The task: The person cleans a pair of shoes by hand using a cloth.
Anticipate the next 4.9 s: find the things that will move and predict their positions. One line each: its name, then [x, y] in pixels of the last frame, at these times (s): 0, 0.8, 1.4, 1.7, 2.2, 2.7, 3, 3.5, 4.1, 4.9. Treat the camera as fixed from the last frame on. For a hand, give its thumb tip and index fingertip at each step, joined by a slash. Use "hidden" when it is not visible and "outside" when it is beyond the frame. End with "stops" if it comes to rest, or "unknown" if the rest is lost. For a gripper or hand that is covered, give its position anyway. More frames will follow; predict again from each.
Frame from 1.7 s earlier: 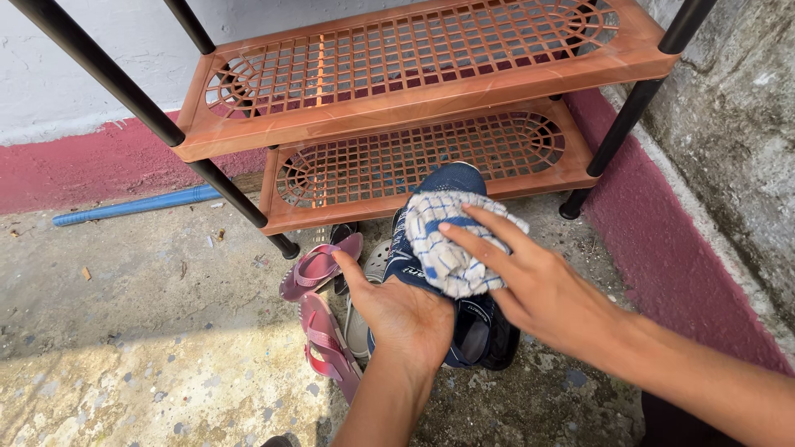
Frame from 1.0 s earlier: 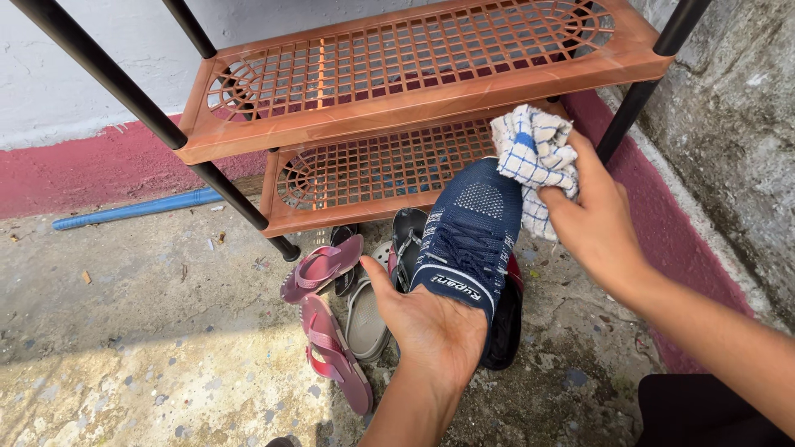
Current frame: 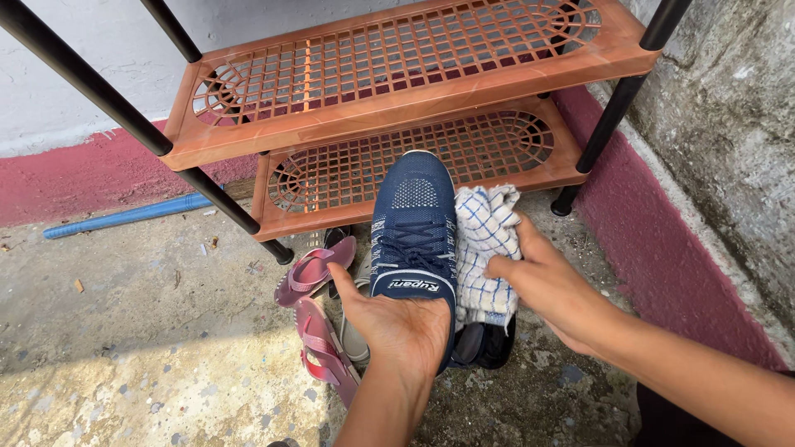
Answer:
navy blue sneaker: [414, 246] [409, 248] [476, 271] [429, 263] [452, 263] [435, 268] [444, 264] [463, 281] [398, 250] [433, 250]
white and blue checked cloth: [487, 251] [446, 240] [496, 187] [438, 277] [477, 196] [438, 255] [482, 205] [444, 216] [448, 247] [436, 259]
left hand: [329, 256]/[402, 214] [342, 254]/[421, 219] [393, 253]/[479, 229] [355, 255]/[425, 231] [380, 236]/[463, 212] [358, 251]/[429, 223] [358, 243]/[458, 215] [394, 247]/[472, 231] [309, 258]/[409, 217] [339, 254]/[427, 226]
right hand: [490, 266]/[484, 212] [486, 281]/[449, 214] [528, 215]/[471, 170] [481, 310]/[422, 262] [515, 217]/[462, 177] [495, 284]/[422, 250] [525, 231]/[459, 198] [481, 233]/[424, 192] [485, 276]/[418, 258] [490, 275]/[422, 264]

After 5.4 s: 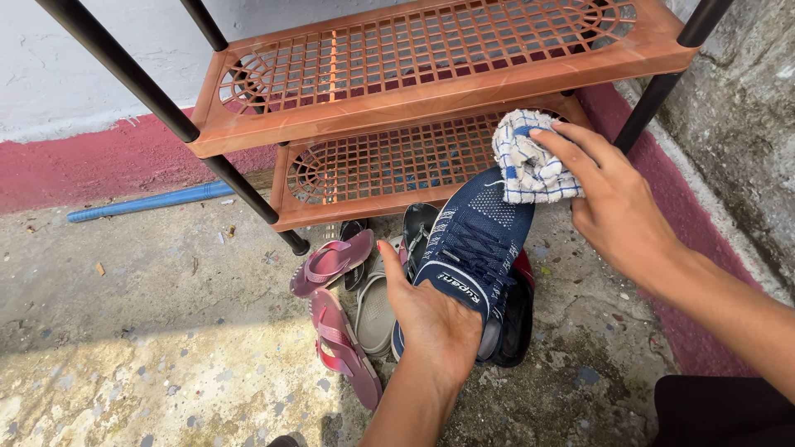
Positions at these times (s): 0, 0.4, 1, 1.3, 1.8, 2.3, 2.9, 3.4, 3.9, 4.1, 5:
navy blue sneaker: [472, 255] [450, 260] [476, 254] [443, 260] [446, 260] [452, 236] [421, 162] [437, 167] [462, 183] [451, 199] [434, 223]
white and blue checked cloth: [534, 158] [452, 254] [513, 166] [460, 217] [465, 215] [480, 184] [476, 101] [485, 116] [527, 88] [504, 123] [455, 183]
left hand: [379, 237]/[478, 219] [369, 246]/[440, 222] [392, 232]/[491, 220] [360, 234]/[443, 206] [366, 234]/[448, 208] [371, 199]/[466, 167] [334, 114]/[453, 92] [351, 132]/[455, 108] [378, 158]/[486, 148] [379, 167]/[479, 158] [350, 201]/[450, 171]
right hand: [583, 203]/[531, 139] [502, 300]/[437, 260] [558, 207]/[513, 145] [508, 261]/[438, 218] [508, 262]/[447, 215] [513, 246]/[465, 183] [525, 148]/[461, 100] [517, 167]/[462, 115] [569, 143]/[529, 60] [535, 177]/[493, 103] [499, 243]/[449, 174]

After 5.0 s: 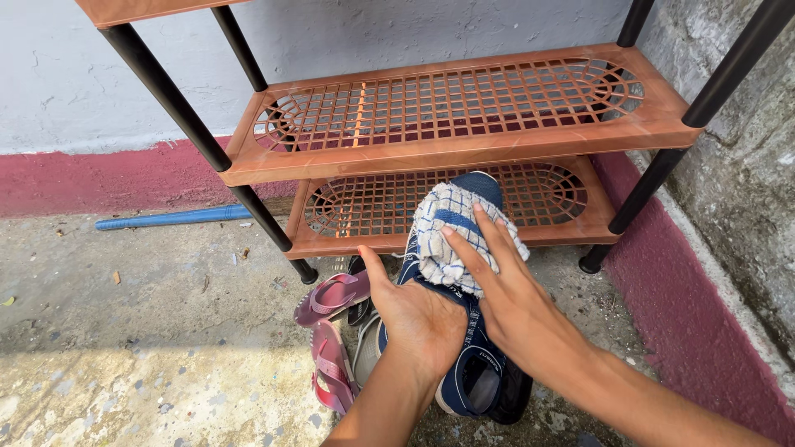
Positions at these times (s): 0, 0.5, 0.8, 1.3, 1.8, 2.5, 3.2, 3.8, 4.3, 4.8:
navy blue sneaker: [437, 271] [464, 270] [451, 271] [471, 258] [414, 298] [441, 272] [434, 251] [415, 268] [404, 281] [421, 273]
white and blue checked cloth: [460, 236] [500, 204] [479, 219] [519, 186] [453, 268] [511, 260] [490, 305] [496, 205] [456, 249] [482, 227]
left hand: [360, 243]/[457, 223] [378, 243]/[482, 222] [371, 242]/[472, 221] [431, 223]/[495, 219] [486, 313]/[490, 277] [476, 309]/[482, 283] [467, 249]/[450, 242] [440, 247]/[453, 238] [388, 245]/[446, 223] [454, 240]/[482, 240]
right hand: [498, 296]/[454, 228] [541, 255]/[481, 194] [518, 281]/[476, 209] [558, 234]/[500, 171] [506, 301]/[443, 254] [509, 292]/[510, 229] [483, 320]/[500, 267] [523, 253]/[518, 182] [497, 298]/[466, 234] [507, 278]/[499, 206]

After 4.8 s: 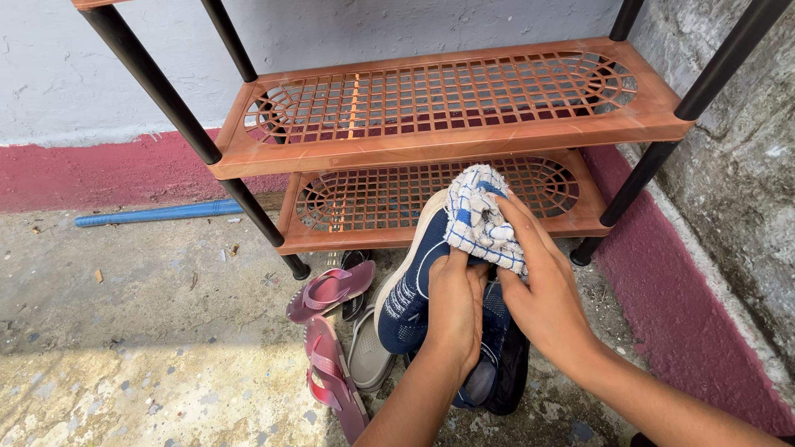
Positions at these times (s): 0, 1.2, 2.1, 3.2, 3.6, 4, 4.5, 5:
navy blue sneaker: [422, 267] [435, 236] [425, 233] [467, 247] [430, 241] [438, 262] [467, 218] [482, 201]
white and blue checked cloth: [484, 220] [488, 248] [472, 224] [488, 214] [495, 252] [530, 265] [523, 328] [491, 338]
left hand: [455, 234]/[483, 234] [396, 215]/[448, 197] [386, 212]/[433, 190] [439, 223]/[476, 207] [408, 218]/[441, 207] [493, 259]/[470, 285] [483, 329]/[478, 330] [529, 251]/[504, 252]
right hand: [509, 270]/[502, 199] [500, 295]/[502, 229] [485, 277]/[495, 215] [526, 263]/[485, 212] [542, 297]/[490, 265] [547, 268]/[532, 236] [529, 249]/[494, 266] [522, 258]/[492, 253]

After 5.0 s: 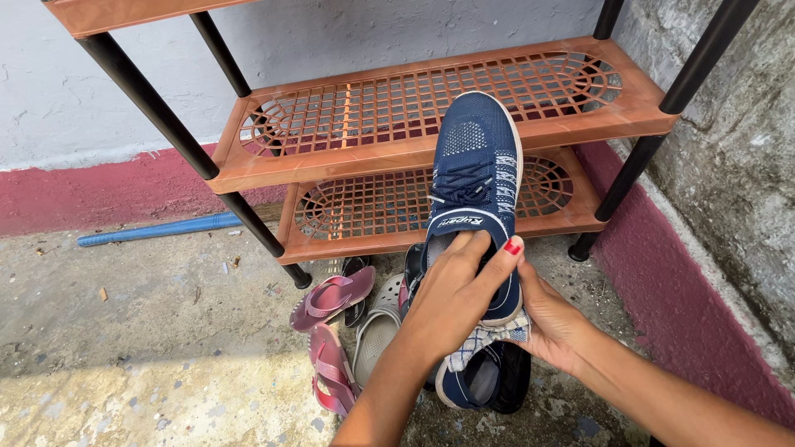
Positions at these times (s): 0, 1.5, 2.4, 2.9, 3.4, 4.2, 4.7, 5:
navy blue sneaker: [475, 201] [389, 264] [463, 283] [455, 275] [434, 277] [449, 265] [447, 270] [461, 270]
white and blue checked cloth: [491, 335] [454, 316] [513, 212] [521, 196] [467, 246] [509, 199] [506, 211] [438, 278]
left hand: [520, 248]/[498, 250] [317, 239]/[401, 236] [468, 359]/[464, 345] [456, 341]/[456, 328] [458, 327]/[468, 291] [456, 321]/[463, 304] [462, 324]/[474, 286] [463, 343]/[464, 313]
right hand: [517, 255]/[488, 251] [523, 337]/[470, 340] [543, 259]/[484, 223] [560, 239]/[499, 202] [516, 279]/[456, 247] [541, 234]/[489, 193] [534, 248]/[481, 209] [473, 314]/[424, 277]

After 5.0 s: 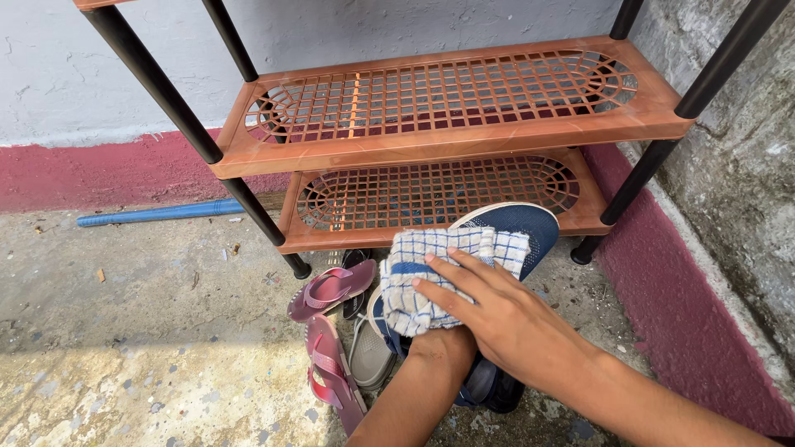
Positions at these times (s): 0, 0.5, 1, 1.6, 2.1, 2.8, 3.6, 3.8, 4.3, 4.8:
navy blue sneaker: [462, 267] [456, 272] [458, 269] [461, 263] [449, 263] [478, 263] [487, 283] [455, 277] [516, 284] [396, 256]
white and blue checked cloth: [441, 273] [498, 222] [521, 207] [522, 199] [504, 203] [512, 187] [492, 197] [453, 237] [513, 174] [440, 280]
left hand: [461, 340]/[463, 310] [461, 345]/[468, 310] [460, 335]/[467, 289] [458, 353]/[459, 302] [465, 307]/[475, 262] [512, 331]/[495, 248] [542, 342]/[514, 329] [377, 211]/[450, 198] [464, 237]/[484, 300] [366, 242]/[315, 209]
right hand: [475, 311]/[427, 272] [528, 262]/[482, 218] [547, 236]/[505, 196] [574, 229]/[530, 178] [528, 240]/[485, 213] [554, 224]/[505, 185] [531, 245]/[499, 184] [502, 290]/[465, 224] [554, 220]/[526, 154] [511, 302]/[440, 272]

